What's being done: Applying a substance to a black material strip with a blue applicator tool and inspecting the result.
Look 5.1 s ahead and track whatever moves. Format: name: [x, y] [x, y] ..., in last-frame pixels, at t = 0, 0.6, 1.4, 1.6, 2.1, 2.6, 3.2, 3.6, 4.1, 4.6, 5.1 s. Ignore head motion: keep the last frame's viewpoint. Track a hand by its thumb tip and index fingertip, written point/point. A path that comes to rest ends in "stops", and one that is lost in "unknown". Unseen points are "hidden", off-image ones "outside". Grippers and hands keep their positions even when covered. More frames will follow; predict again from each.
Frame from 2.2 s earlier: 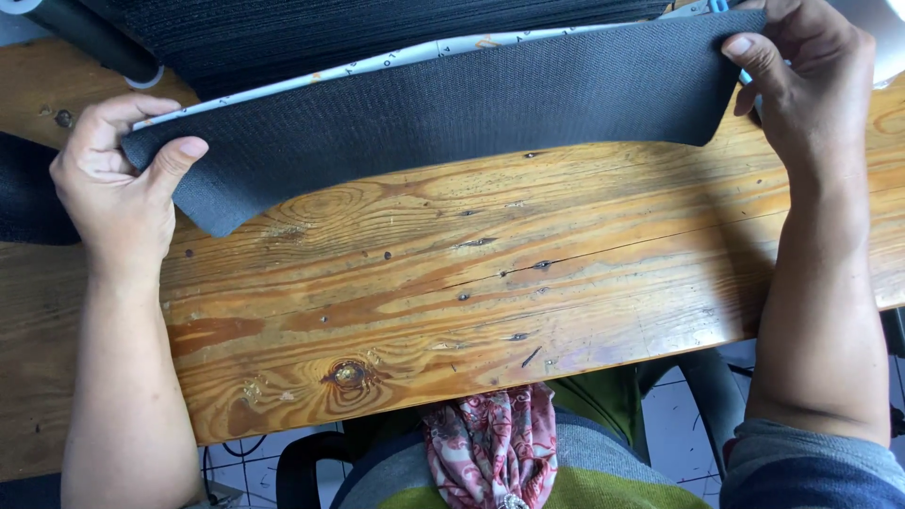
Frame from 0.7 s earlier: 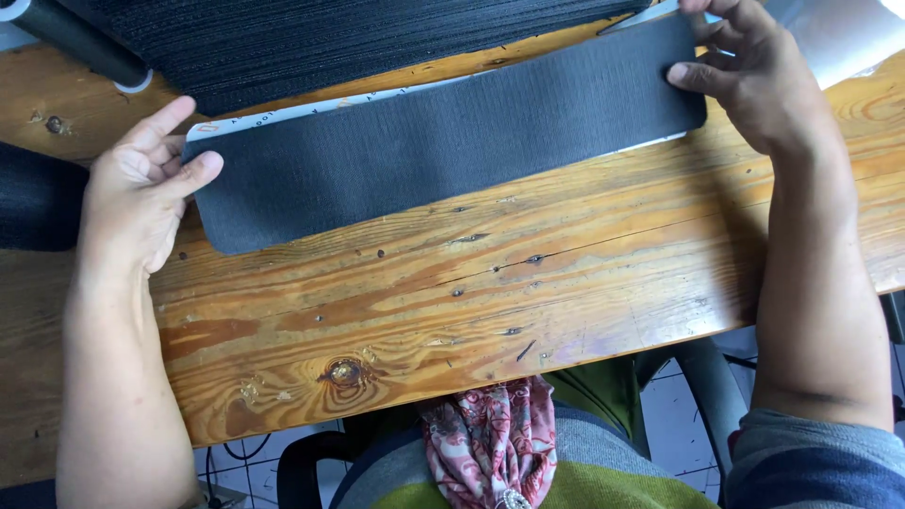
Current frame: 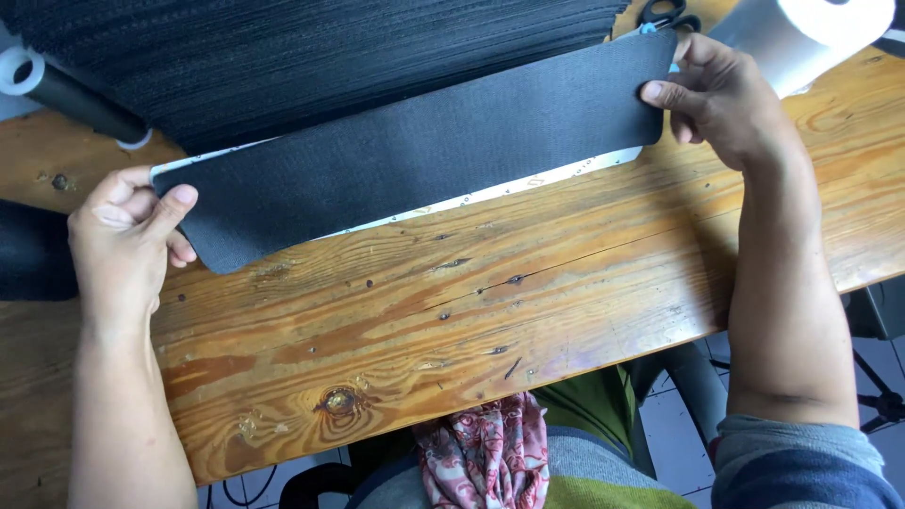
plain black textured strip: [427, 151] [425, 141] [415, 140] [414, 141] [415, 140] [423, 133] [424, 149] [425, 158] [425, 169] [435, 161] [434, 168]
black logo-embossed strip with white printed backing: [431, 178] [418, 136] [407, 100] [406, 105] [408, 110] [416, 123] [431, 151] [431, 152] [428, 154] [432, 155] [430, 164]
left hand: [187, 186]/[172, 181] [155, 182]/[148, 178] [157, 167]/[143, 180] [149, 168]/[142, 186] [151, 169]/[156, 195] [171, 176]/[178, 187] [217, 205]/[216, 217] [247, 223]/[265, 196] [425, 197]/[452, 166] [420, 187]/[444, 170] [402, 209]/[410, 185]
right hand: [643, 93]/[666, 81] [677, 69]/[667, 64] [634, 67]/[653, 69] [638, 71]/[658, 72] [650, 57]/[658, 59] [651, 69]/[656, 83] [630, 109]/[645, 120] [629, 106]/[640, 122] [626, 117]/[634, 124] [529, 179]/[526, 145] [525, 187]/[533, 152]

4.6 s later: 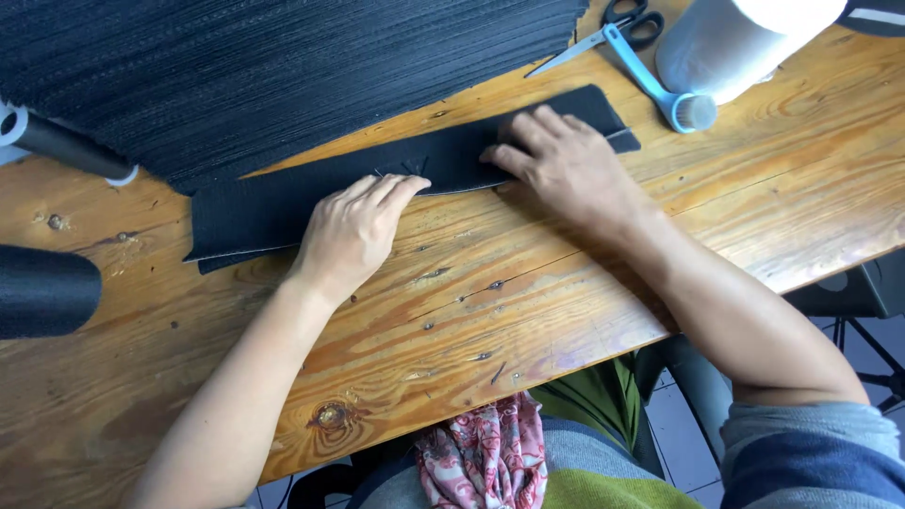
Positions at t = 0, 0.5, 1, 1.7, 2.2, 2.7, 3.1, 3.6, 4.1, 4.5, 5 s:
black logo-embossed strip with white printed backing: [406, 167] [406, 176] [400, 167] [388, 179] [388, 179] [396, 188] [399, 190] [405, 200] [408, 197] [408, 199] [406, 187]
left hand: [396, 200]/[419, 181] [382, 221]/[388, 197] [371, 200]/[365, 195] [346, 231]/[337, 214] [356, 239]/[354, 198] [361, 251]/[339, 199] [360, 255]/[345, 203] [356, 259]/[347, 208] [359, 259]/[349, 214] [349, 257]/[344, 208] [330, 229]/[334, 214]
right hand: [504, 183]/[498, 150] [503, 191]/[508, 156] [507, 177]/[507, 159] [509, 186]/[505, 169] [500, 194]/[503, 172] [518, 199]/[510, 179] [522, 208]/[516, 185] [528, 215]/[518, 201] [527, 217]/[522, 203] [526, 220]/[523, 205] [524, 207]/[525, 189]

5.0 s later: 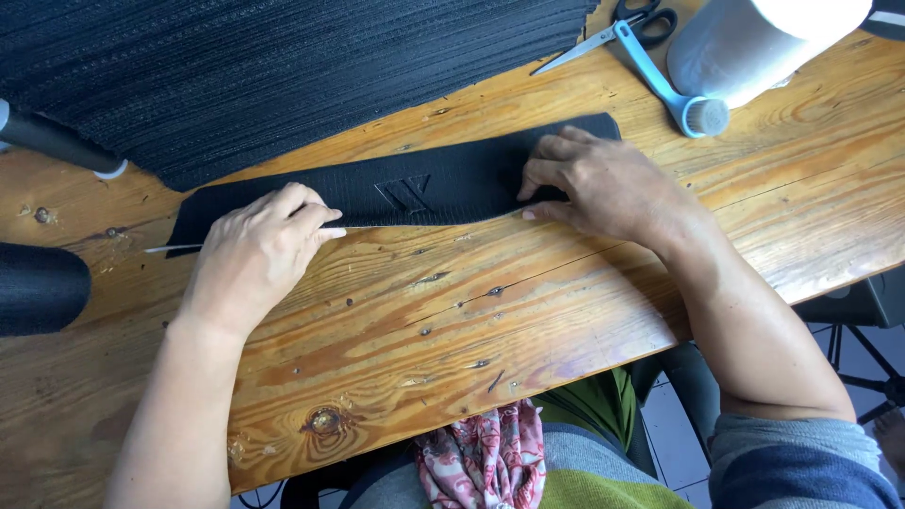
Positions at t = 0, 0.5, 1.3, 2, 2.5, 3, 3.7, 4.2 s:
black logo-embossed strip with white printed backing: [406, 191] [410, 196] [411, 212] [406, 199] [404, 186] [409, 147] [412, 162] [408, 164]
left hand: [327, 233]/[330, 218] [329, 233]/[326, 228] [341, 263]/[335, 247] [333, 248]/[335, 233] [340, 240]/[337, 200] [295, 220]/[273, 158] [300, 232]/[268, 159] [278, 235]/[254, 164]
right hand: [527, 214]/[528, 194] [532, 225]/[530, 202] [535, 226]/[536, 213] [536, 213]/[530, 192] [525, 181]/[529, 163] [530, 133]/[525, 106] [532, 166]/[536, 79] [598, 85]/[617, 34]

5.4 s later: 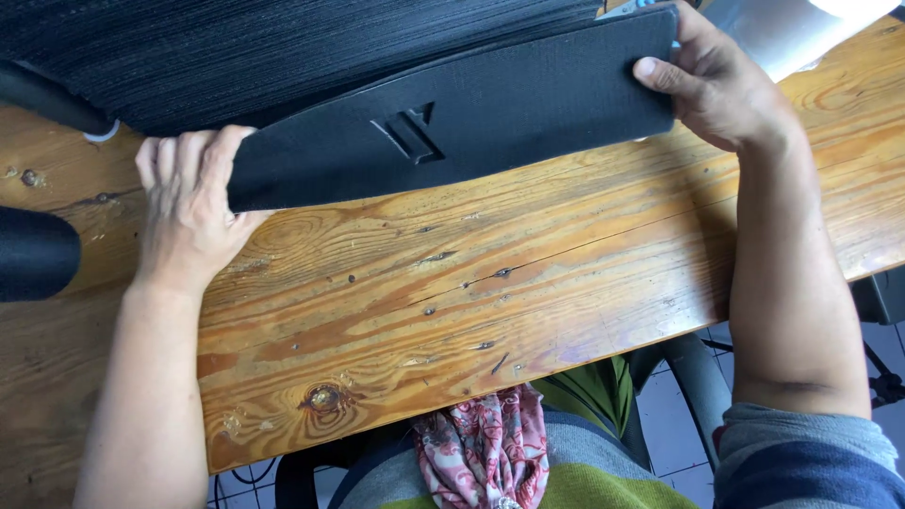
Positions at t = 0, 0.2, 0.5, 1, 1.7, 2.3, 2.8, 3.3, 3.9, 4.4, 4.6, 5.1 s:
plain black textured strip: hidden hidden [432, 103] [432, 104] [421, 111] [419, 115] [410, 114] [409, 116] [423, 110] [415, 116] [416, 116] [414, 144]
black logo-embossed strip with white printed backing: [409, 134] [426, 131] [435, 125] [441, 126] [431, 126] [424, 128] [413, 128] [412, 130] [429, 120] [419, 130] [420, 130] [417, 161]
left hand: [287, 200]/[245, 128] [319, 238]/[254, 115] [260, 164]/[168, 91] [202, 171]/[197, 147] [172, 164]/[171, 161] [174, 160]/[164, 169] [171, 162]/[160, 162] [165, 161]/[152, 161] [182, 165]/[164, 149] [183, 179]/[158, 158] [184, 182]/[159, 170] [244, 214]/[226, 147]
right hand: [642, 68]/[631, 30] [644, 60]/[643, 34] [655, 54]/[658, 26] [664, 48]/[670, 24] [646, 53]/[640, 17] [637, 54]/[640, 32] [618, 53]/[626, 32] [621, 51]/[618, 23] [645, 40]/[660, 13] [637, 50]/[650, 21] [640, 51]/[655, 35] [607, 70]/[609, 50]

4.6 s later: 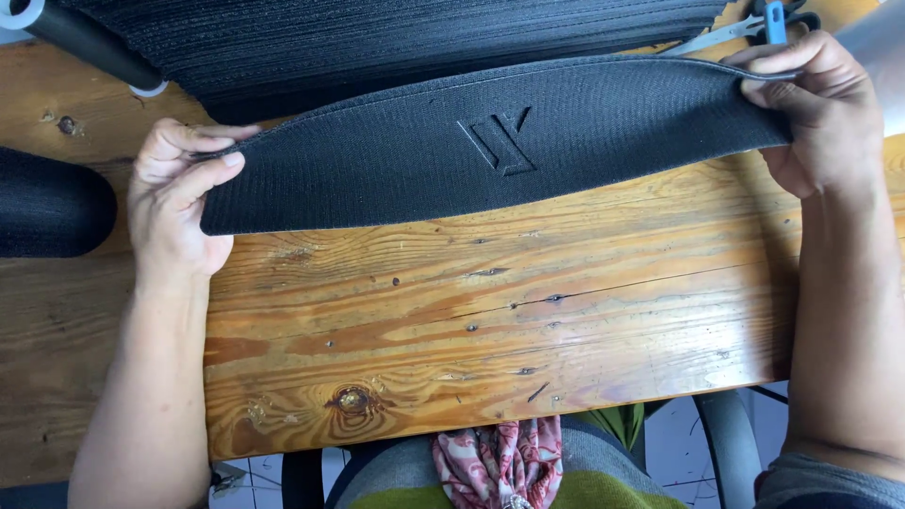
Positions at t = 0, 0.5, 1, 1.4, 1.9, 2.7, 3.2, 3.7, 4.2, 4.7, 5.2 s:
plain black textured strip: [495, 127] [474, 147] [474, 151] [474, 152] [478, 158] hidden hidden hidden hidden hidden [465, 182]
black logo-embossed strip with white printed backing: [496, 143] [474, 166] [471, 164] [473, 168] [474, 172] [468, 166] [470, 157] [475, 159] [471, 153] [475, 161] [462, 150]
left hand: [239, 165]/[215, 150] [296, 205]/[289, 134] [352, 249]/[334, 173] [364, 254]/[348, 143] [372, 260]/[370, 162] [371, 248]/[368, 159] [369, 232]/[359, 186] [374, 217]/[368, 190] [366, 201]/[365, 193] [367, 202]/[361, 197] [351, 195]/[345, 192]
right hand: [746, 87]/[768, 72] [703, 101]/[712, 81] [696, 103]/[706, 84] [698, 108]/[708, 85] [698, 119]/[703, 87] [702, 102]/[727, 61] [582, 214]/[586, 154] [584, 171]/[599, 168] [575, 176]/[588, 173] [575, 183]/[592, 175] [603, 169]/[609, 152]

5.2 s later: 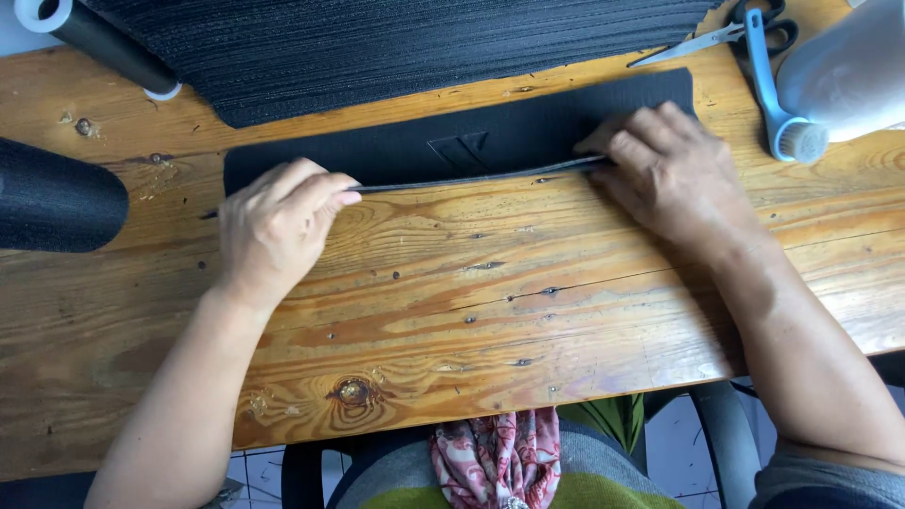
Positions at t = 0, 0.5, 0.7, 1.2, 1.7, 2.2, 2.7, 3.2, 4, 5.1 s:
plain black textured strip: [464, 178] [468, 148] [489, 161] [485, 148] [482, 149] [477, 158] [479, 135] [486, 120] stops
black logo-embossed strip with white printed backing: [461, 147] [462, 115] [474, 100] [477, 91] [475, 179] stops
left hand: [356, 190]/[350, 187] [257, 170]/[221, 154] [250, 154]/[222, 139] [243, 143]/[193, 80] [250, 152]/[222, 144] [242, 158]/[259, 134] [261, 172]/[269, 141] [231, 170]/[231, 112] [242, 164]/[239, 109] [231, 155]/[214, 115]
right hand: [595, 166]/[601, 150] [686, 117]/[713, 91] [716, 121]/[763, 53] [706, 76]/[718, 47] [704, 73]/[730, 58] [691, 94]/[679, 78] [682, 117]/[679, 85] [723, 86]/[743, 40] [713, 90]/[721, 50] [732, 88]/[754, 41]

